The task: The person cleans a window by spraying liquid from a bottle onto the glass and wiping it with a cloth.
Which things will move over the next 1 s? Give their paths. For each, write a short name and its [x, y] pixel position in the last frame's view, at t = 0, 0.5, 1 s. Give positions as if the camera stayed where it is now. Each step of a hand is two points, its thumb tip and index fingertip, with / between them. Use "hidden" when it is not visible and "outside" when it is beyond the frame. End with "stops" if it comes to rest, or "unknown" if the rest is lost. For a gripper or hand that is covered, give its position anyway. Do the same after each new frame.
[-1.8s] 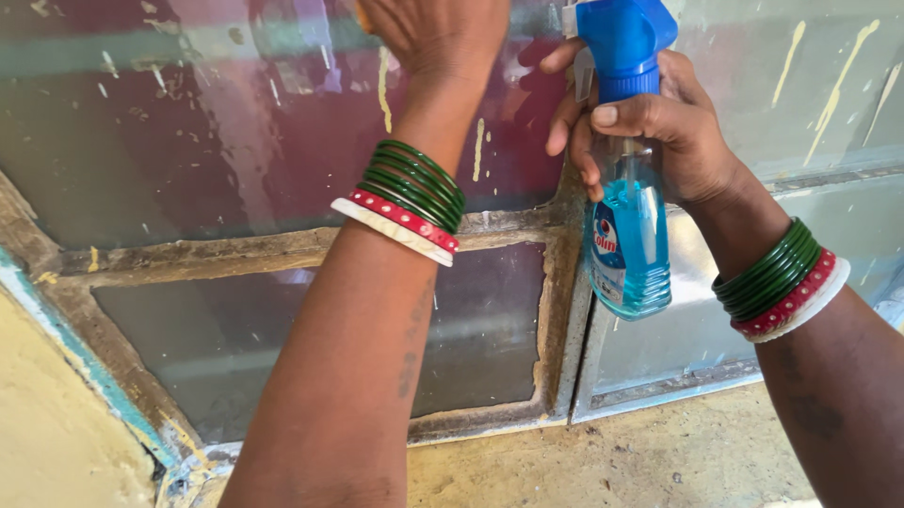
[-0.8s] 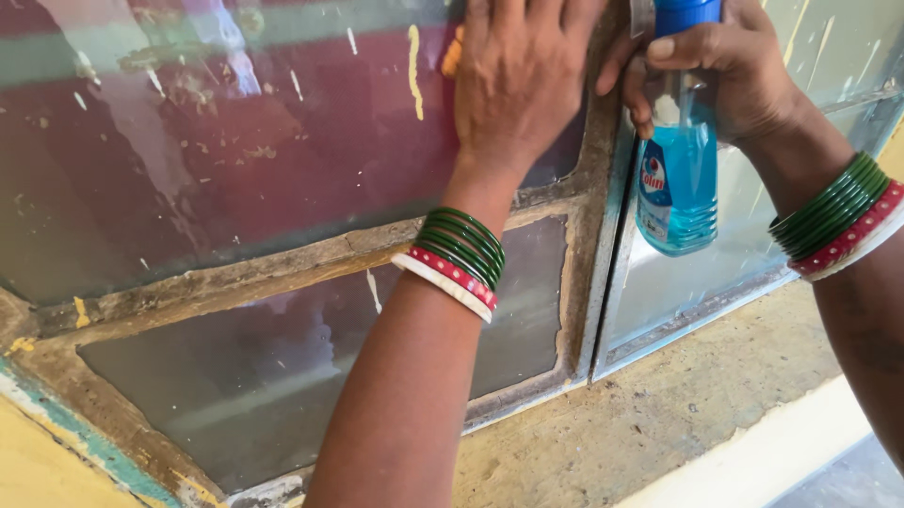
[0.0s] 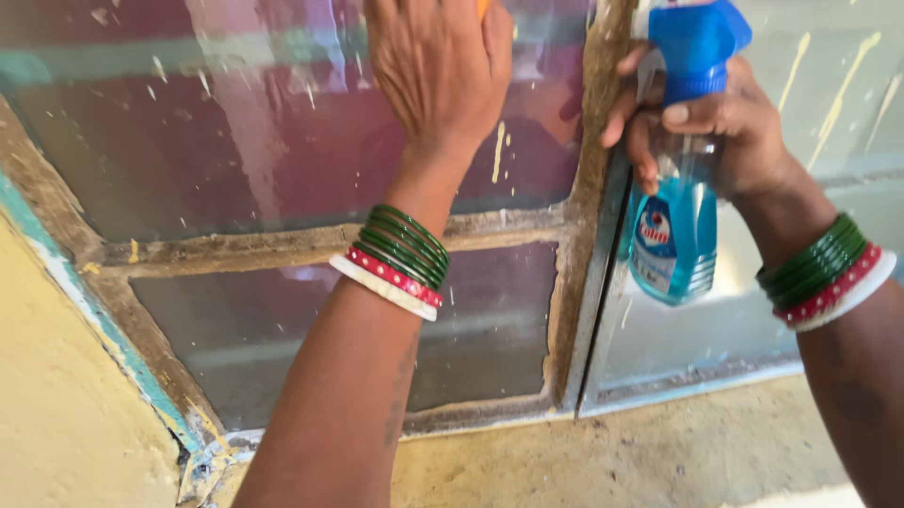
blue glass cleaner spray bottle: [682, 158] [701, 161] [693, 157]
orange cloth: [480, 8] [505, 12] [531, 16]
right hand: [679, 117]/[629, 65] [704, 125]/[632, 65] [690, 121]/[627, 64]

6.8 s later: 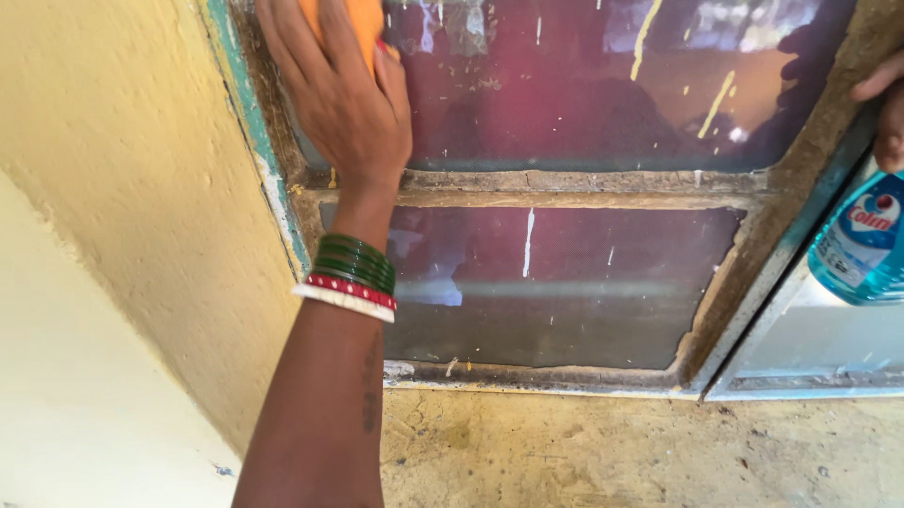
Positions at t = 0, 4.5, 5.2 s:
blue glass cleaner spray bottle: [879, 198] outside outside
orange cloth: [343, 25] outside [764, 75]
left hand: [376, 47]/outside outside [775, 140]/[869, 36]

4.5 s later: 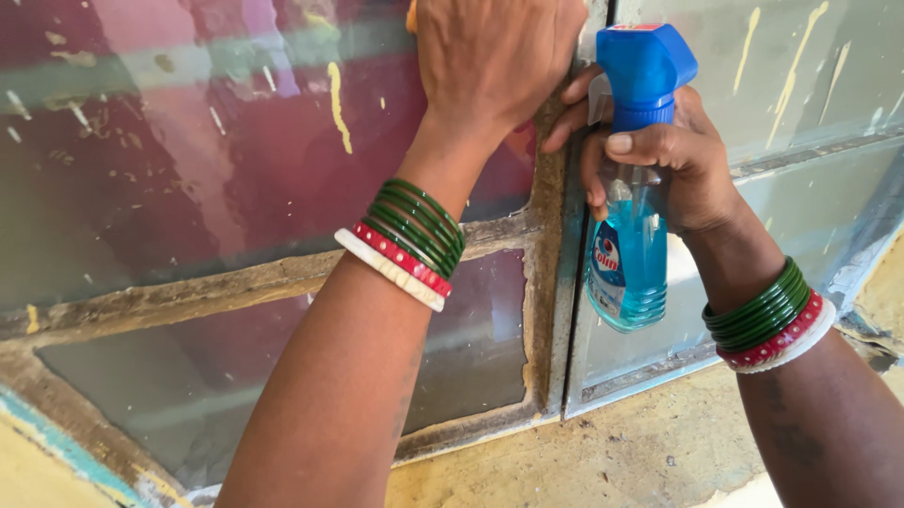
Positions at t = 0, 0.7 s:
orange cloth: [415, 16] [482, 118]
left hand: [568, 3]/[535, 22] [519, 175]/[548, 74]

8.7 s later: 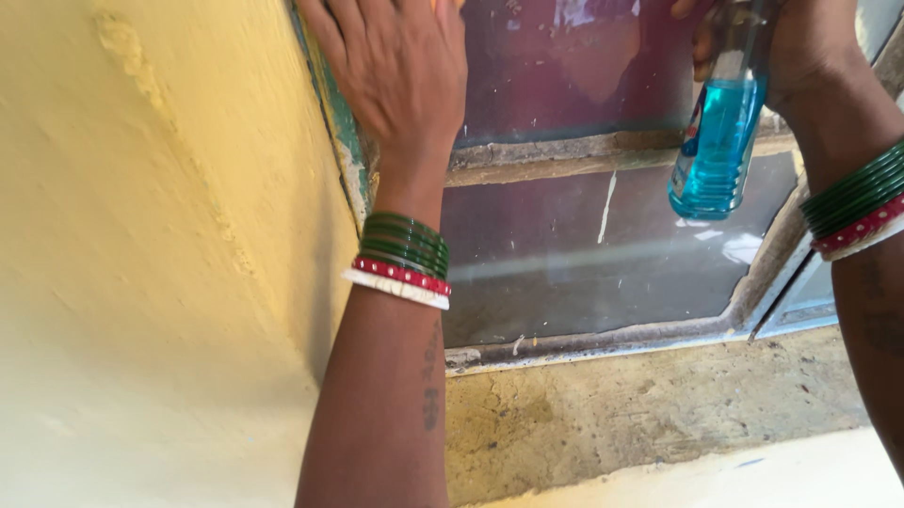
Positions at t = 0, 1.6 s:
orange cloth: [438, 6] outside
left hand: [445, 5]/outside outside
right hand: outside/[703, 9] outside

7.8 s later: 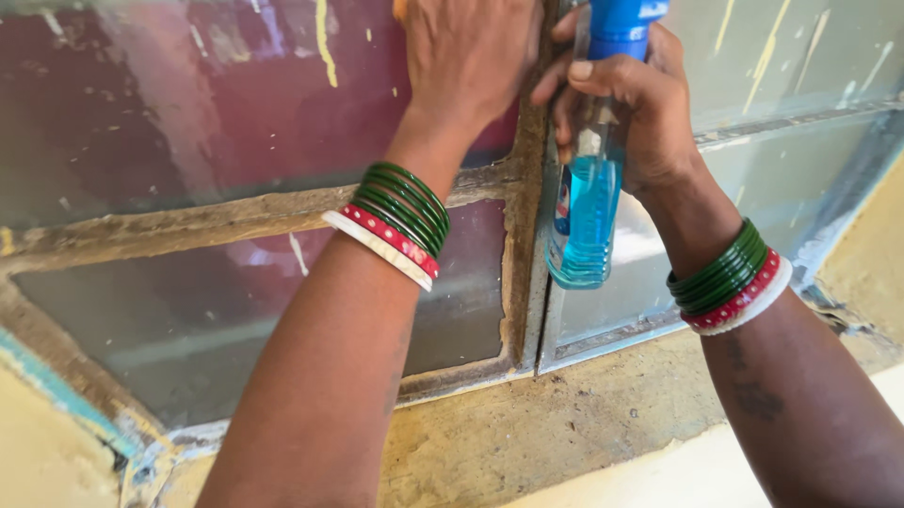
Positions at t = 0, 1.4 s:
blue glass cleaner spray bottle: [597, 138] [513, 129]
orange cloth: [403, 8] [429, 79]
left hand: [523, 13]/[517, 6] outside
right hand: [584, 75]/[562, 32] outside/[487, 26]

